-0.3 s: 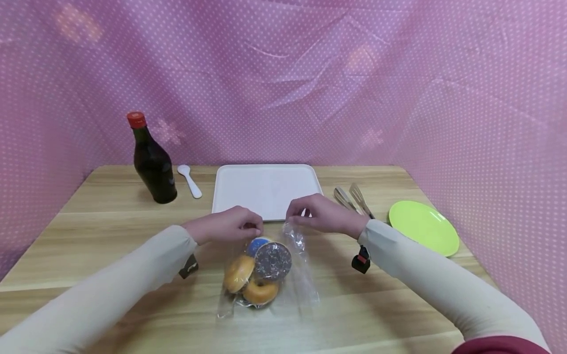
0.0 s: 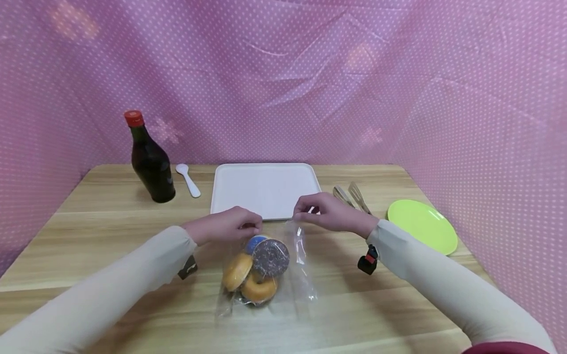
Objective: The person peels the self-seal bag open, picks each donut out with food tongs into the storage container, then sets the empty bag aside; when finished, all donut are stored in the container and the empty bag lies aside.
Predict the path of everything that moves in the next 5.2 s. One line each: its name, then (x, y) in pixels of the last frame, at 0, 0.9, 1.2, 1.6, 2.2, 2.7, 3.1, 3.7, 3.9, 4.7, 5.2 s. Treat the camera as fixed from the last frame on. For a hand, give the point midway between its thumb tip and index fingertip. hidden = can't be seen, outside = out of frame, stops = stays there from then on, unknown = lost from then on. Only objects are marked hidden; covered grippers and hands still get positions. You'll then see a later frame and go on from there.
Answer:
right hand: (292, 219) (303, 215) (299, 230) (296, 237) (310, 238) (302, 244) (296, 255) (311, 258) (315, 260) (309, 261) (310, 262)

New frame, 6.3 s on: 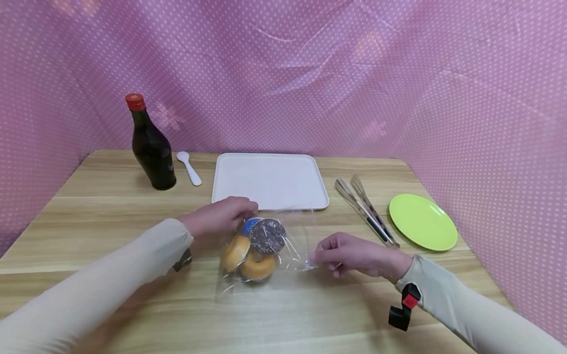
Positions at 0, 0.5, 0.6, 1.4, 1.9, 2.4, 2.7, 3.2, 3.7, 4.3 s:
left hand: (247, 221) (243, 221) (243, 221) (251, 217) (243, 210) (233, 215) (231, 217) (228, 224) (223, 222) (222, 214)
right hand: (315, 261) (313, 263) (314, 266) (309, 221) (302, 224) (301, 220) (301, 218) stops

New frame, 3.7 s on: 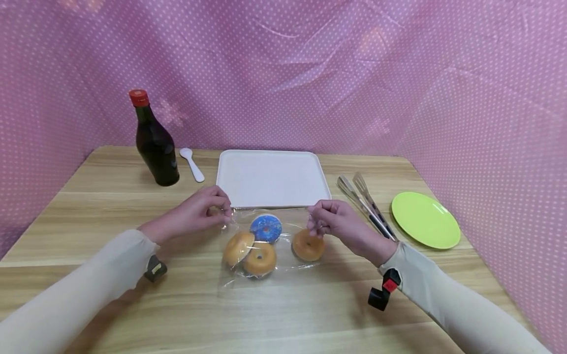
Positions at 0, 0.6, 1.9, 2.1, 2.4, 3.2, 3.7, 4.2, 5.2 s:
chocolate sprinkled donut: (308, 246) (308, 246) (308, 246) (308, 246) (308, 246) (308, 246) (308, 246) (308, 246) (299, 236)
metal food tongs: hidden hidden (366, 204) (367, 204) (366, 203) (375, 210) (370, 235) (364, 236) (350, 234)
right hand: (307, 216) (307, 215) (359, 196) (361, 204) (361, 202) (368, 214) (365, 233) (359, 235) (349, 233)

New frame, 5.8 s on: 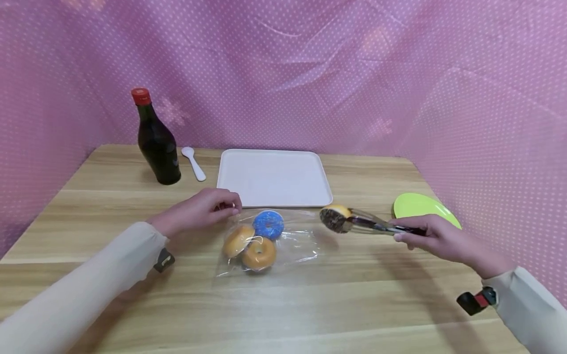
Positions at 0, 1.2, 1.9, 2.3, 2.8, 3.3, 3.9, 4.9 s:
chocolate sprinkled donut: (336, 218) (250, 157) stops
metal food tongs: (381, 226) (288, 177) (289, 178) (291, 179) (315, 171) (364, 203) (359, 237) (320, 230)
right hand: (388, 231) (280, 180) (278, 180) (281, 181) (306, 174) (358, 207) (357, 243) (318, 233)

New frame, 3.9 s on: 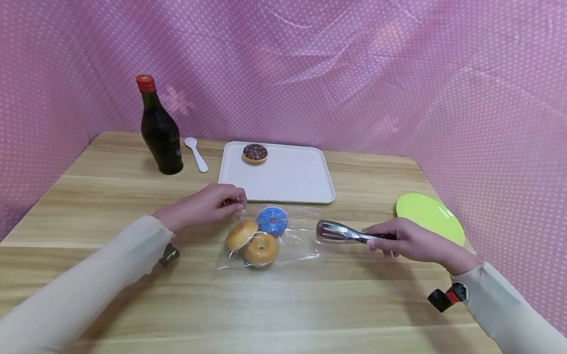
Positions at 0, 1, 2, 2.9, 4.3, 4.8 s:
blue frosted donut: (272, 220) (272, 221) (350, 205) (313, 158) (297, 155) (298, 155)
metal food tongs: (363, 237) (323, 227) (408, 224) (355, 185) (337, 174) (357, 177)
right hand: (361, 242) (321, 231) (405, 231) (344, 184) (326, 174) (350, 180)

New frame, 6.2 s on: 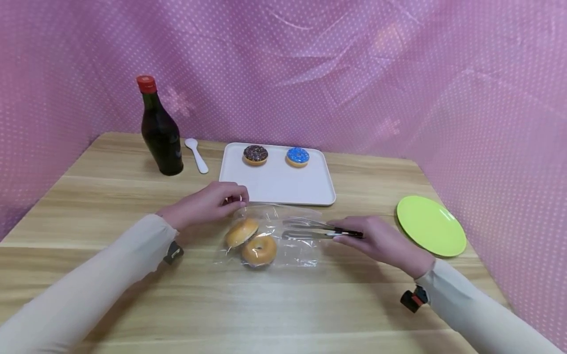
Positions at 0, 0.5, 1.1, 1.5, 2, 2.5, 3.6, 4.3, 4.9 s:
clear plastic self-seal bag: (272, 236) (270, 237) (269, 237) (268, 238) (268, 241) (270, 234) (282, 224) (283, 233) (282, 236)
golden donut with pale icing: (242, 232) (242, 232) (242, 232) (242, 232) (239, 236) (249, 230) (269, 218) (270, 223) (265, 228)
metal food tongs: (330, 231) (313, 228) (300, 226) (297, 225) (298, 226) (308, 223) (327, 219) (329, 221) (321, 222)
right hand: (328, 232) (311, 231) (295, 227) (293, 225) (297, 225) (309, 222) (326, 219) (330, 221) (323, 220)

